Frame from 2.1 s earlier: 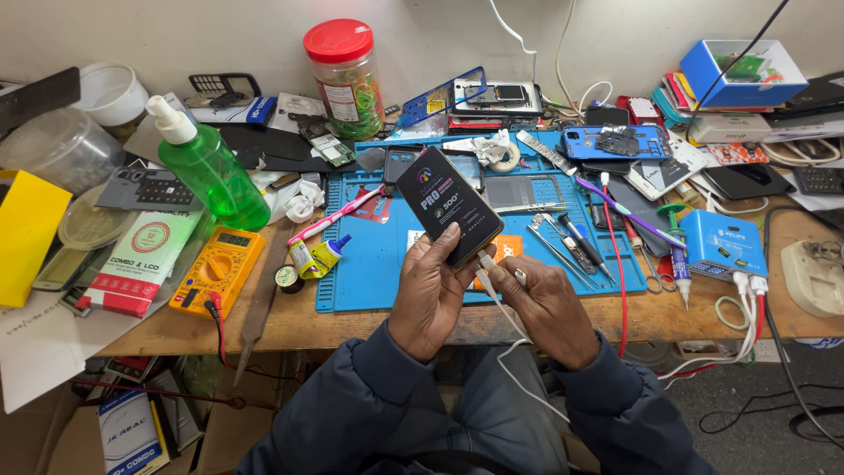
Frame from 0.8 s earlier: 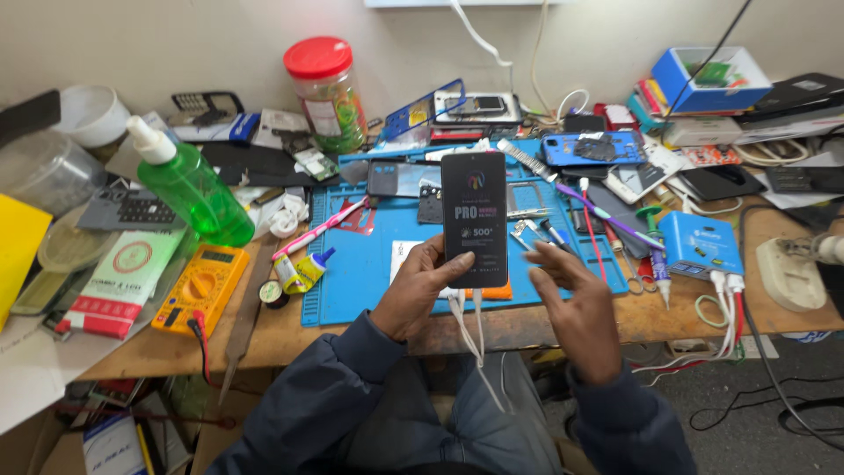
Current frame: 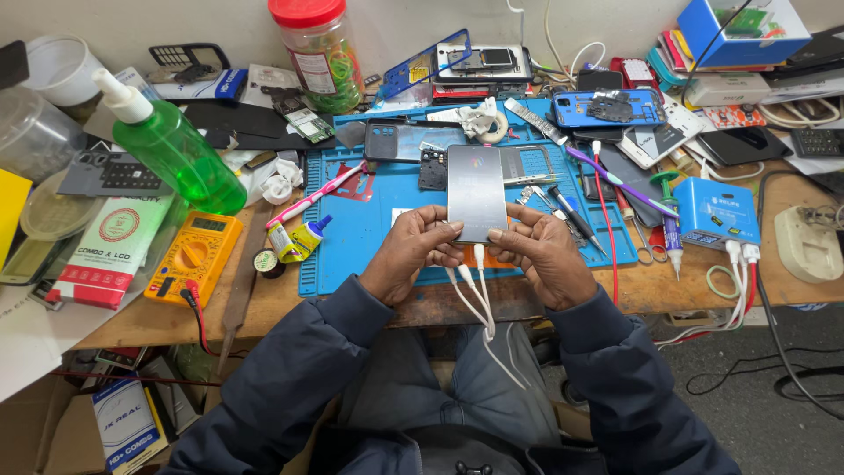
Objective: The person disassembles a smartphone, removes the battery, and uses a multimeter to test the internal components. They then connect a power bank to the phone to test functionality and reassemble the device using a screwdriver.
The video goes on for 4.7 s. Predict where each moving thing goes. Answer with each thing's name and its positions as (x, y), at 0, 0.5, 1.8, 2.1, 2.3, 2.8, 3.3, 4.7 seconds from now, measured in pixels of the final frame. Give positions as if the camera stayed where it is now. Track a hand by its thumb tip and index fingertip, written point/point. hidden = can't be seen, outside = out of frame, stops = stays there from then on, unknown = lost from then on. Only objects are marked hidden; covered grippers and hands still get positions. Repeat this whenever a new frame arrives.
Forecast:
yellow smartphone with black screen: (476, 194) (474, 187) (474, 208) (476, 224) (481, 229) (492, 244) (478, 225) (476, 208)
white multi-head charging cable: (487, 317) (485, 309) (479, 333) (478, 338) (478, 343) (477, 344) (479, 344) (484, 334)
left hand: (459, 223)/(465, 221) (462, 228)/(465, 212) (454, 173)/(462, 162) (456, 169)/(464, 158) (462, 174)/(471, 161) (479, 189)/(492, 179) (450, 163)/(463, 151) (457, 262)/(454, 255)
right hand: (497, 234)/(494, 206) (492, 235)/(491, 200) (494, 248)/(483, 234) (500, 257)/(488, 240) (520, 221)/(515, 197) (532, 184)/(520, 178) (494, 255)/(487, 235) (494, 257)/(487, 224)

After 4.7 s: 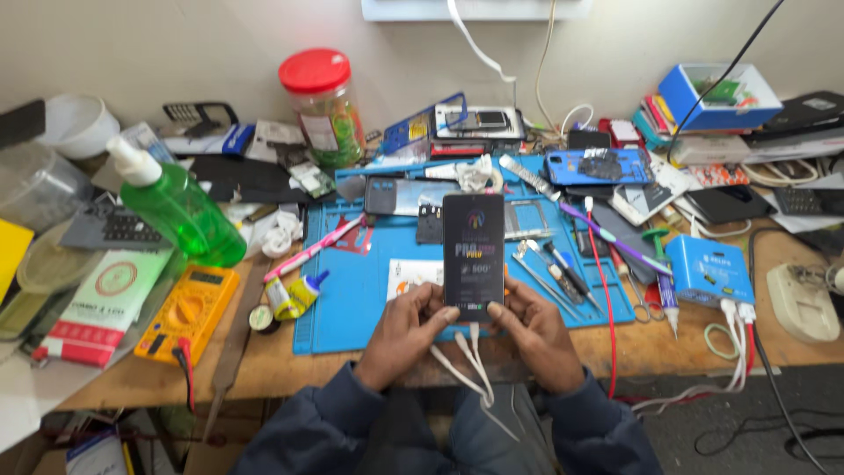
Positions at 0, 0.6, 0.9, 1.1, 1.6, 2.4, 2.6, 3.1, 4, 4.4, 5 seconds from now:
yellow smartphone with black screen: (473, 257) (475, 258) (474, 260) (473, 259) (474, 254) (479, 250) (481, 255) (486, 259) (457, 273) (457, 275) (459, 280)
white multi-head charging cable: (483, 385) (480, 376) (477, 368) (474, 364) (478, 364) (476, 367) (473, 375) (471, 381) (477, 395) stops
left hand: (455, 311)/(452, 303) (454, 309)/(452, 302) (452, 309)/(452, 303) (452, 306)/(453, 298) (453, 299)/(453, 289) (461, 297)/(449, 250) (463, 293)/(443, 229) (465, 288)/(455, 229) (441, 263)/(449, 242) stops
right hand: (491, 307)/(485, 273) (489, 308)/(484, 278) (489, 311)/(486, 285) (490, 310)/(485, 285) (490, 301)/(486, 276) (496, 303)/(489, 277) (498, 308)/(488, 283) (502, 311)/(491, 285) (470, 298)/(487, 258) (470, 298)/(486, 253) (474, 294)/(487, 238)

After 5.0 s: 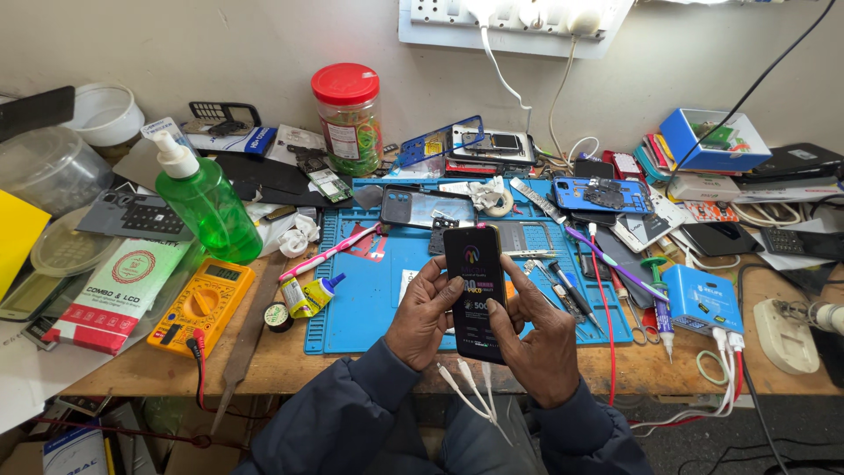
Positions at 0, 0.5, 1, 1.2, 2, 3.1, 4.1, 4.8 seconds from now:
yellow smartphone with black screen: (477, 293) (470, 285) (436, 272) (431, 275) (447, 284) (428, 267) (435, 276) (460, 301)
white multi-head charging cable: (487, 408) (481, 403) (460, 392) (453, 396) (453, 404) (463, 377) (453, 396) (468, 401)
crumpled white tissue: (487, 193) (487, 193) (489, 191) (490, 179) (458, 228) (470, 305) (442, 286) (437, 234)
left hand: (460, 279)/(466, 260) (455, 274)/(458, 255) (427, 251)/(437, 240) (422, 253)/(429, 242) (448, 271)/(449, 247) (422, 248)/(436, 237) (374, 266)/(445, 235) (416, 269)/(477, 248)
right hand: (492, 307)/(508, 254) (482, 307)/(488, 273) (501, 197)/(504, 182) (496, 177)/(497, 171) (463, 240)/(469, 232) (478, 323)/(482, 319) (435, 285)/(443, 279) (435, 238)/(446, 237)

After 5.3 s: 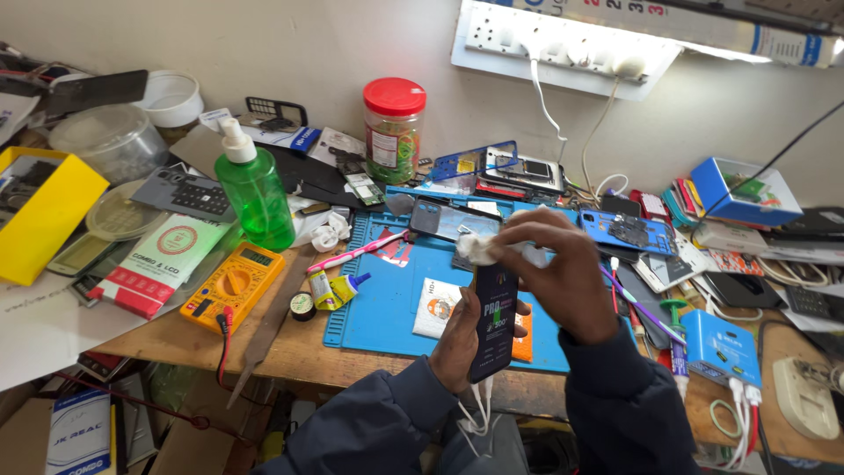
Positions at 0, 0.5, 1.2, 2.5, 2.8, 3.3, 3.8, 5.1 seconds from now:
yellow smartphone with black screen: (492, 318) (494, 321) (495, 318) (493, 276) (454, 256) (546, 371) (494, 309) (485, 327)
white multi-head charging cable: (480, 422) (481, 425) (493, 427) (507, 393) (475, 401) hidden hidden hidden
crumpled white tissue: (476, 248) (519, 245) (550, 257) stops
black plastic motherboard cover: (463, 259) (463, 259) (463, 259) (463, 259) (463, 259) (463, 259) (463, 259) (399, 265)
left hand: (463, 287)/(513, 286) (467, 297)/(525, 283) (465, 286)/(518, 275) (493, 318)/(499, 297) (473, 291)/(470, 265) (533, 409)/(537, 385) (431, 310)/(428, 275) (407, 260)/(412, 239)
right hand: (497, 252)/(500, 242) (544, 246)/(545, 238) (520, 333)/(517, 305) (525, 352)/(517, 349) (498, 384)/(491, 402) outside/(643, 438) (516, 334)/(508, 307) (492, 265)/(490, 259)

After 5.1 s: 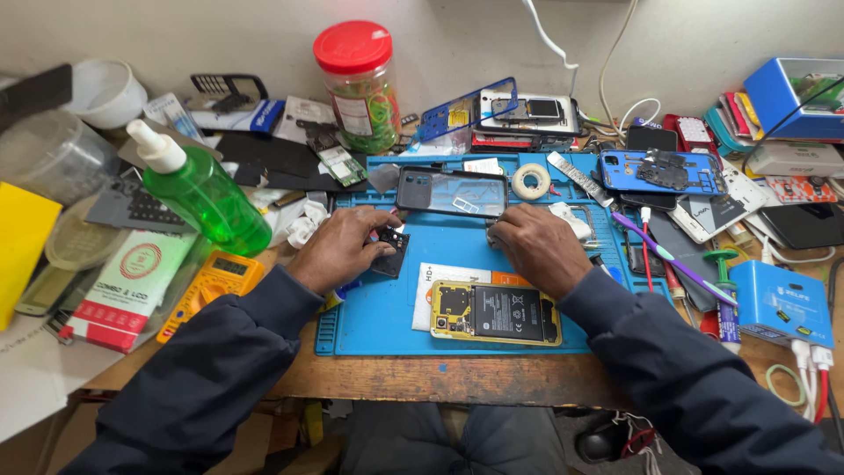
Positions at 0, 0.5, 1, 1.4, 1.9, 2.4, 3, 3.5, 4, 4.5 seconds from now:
clear phone case with black rim: (451, 193) (462, 226) (462, 237) (468, 237) (468, 237) (468, 237) (465, 232) (463, 232) (473, 233) (461, 230)
black precision screwdriver: (613, 282) (613, 282) (613, 282) (613, 282) (617, 260) (621, 237) (542, 229) (548, 228) (557, 222) (546, 230)
left hand: (394, 250)/(398, 223) (414, 270)/(422, 238) (427, 262)/(444, 259) (430, 268)/(437, 264) (430, 270)/(459, 250) (465, 266)/(482, 211) (437, 261)/(453, 203) (437, 263)/(453, 201) (479, 263)/(485, 249) (492, 283)/(494, 272)
right hand: (498, 237)/(495, 230) (518, 263)/(505, 250) (583, 309)/(581, 287) (587, 308)/(583, 289) (662, 265)/(659, 254) (621, 222)/(615, 234) (541, 228)/(555, 192) (550, 224)/(566, 192) (561, 213)/(578, 186) (549, 221)/(563, 193)

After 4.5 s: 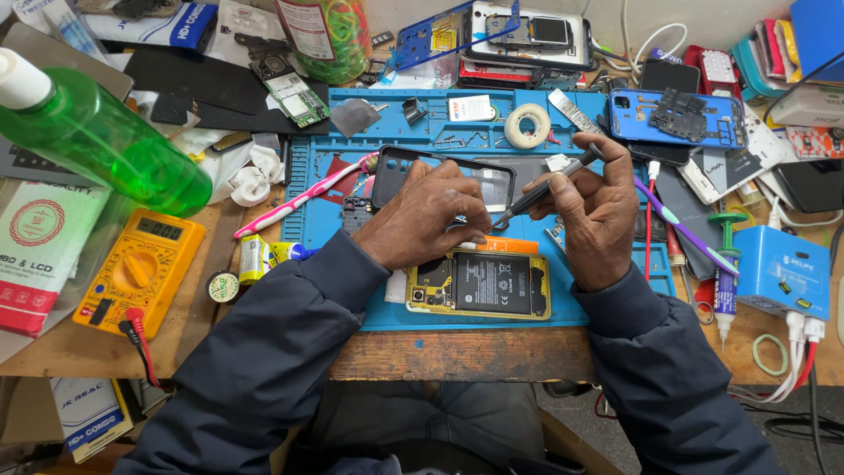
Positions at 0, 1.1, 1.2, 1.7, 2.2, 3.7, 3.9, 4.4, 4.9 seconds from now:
black precision screwdriver: (549, 185) (532, 199) (532, 199) (508, 189) (472, 198) (502, 215) (500, 216) (500, 219) (507, 218)
left hand: (479, 248)/(482, 235) (439, 229)/(438, 233) (439, 220)/(439, 227) (427, 219)/(434, 223) (423, 212)/(421, 220) (432, 246)/(428, 233) (433, 246)/(428, 234) (436, 256)/(432, 247) (449, 256)/(438, 247)
right hand: (555, 176)/(577, 139) (540, 193)/(565, 154) (541, 193)/(566, 154) (514, 186)/(538, 145) (478, 197)/(493, 159) (521, 201)/(529, 164) (520, 200)/(529, 163) (514, 211)/(528, 170) (525, 208)/(542, 166)

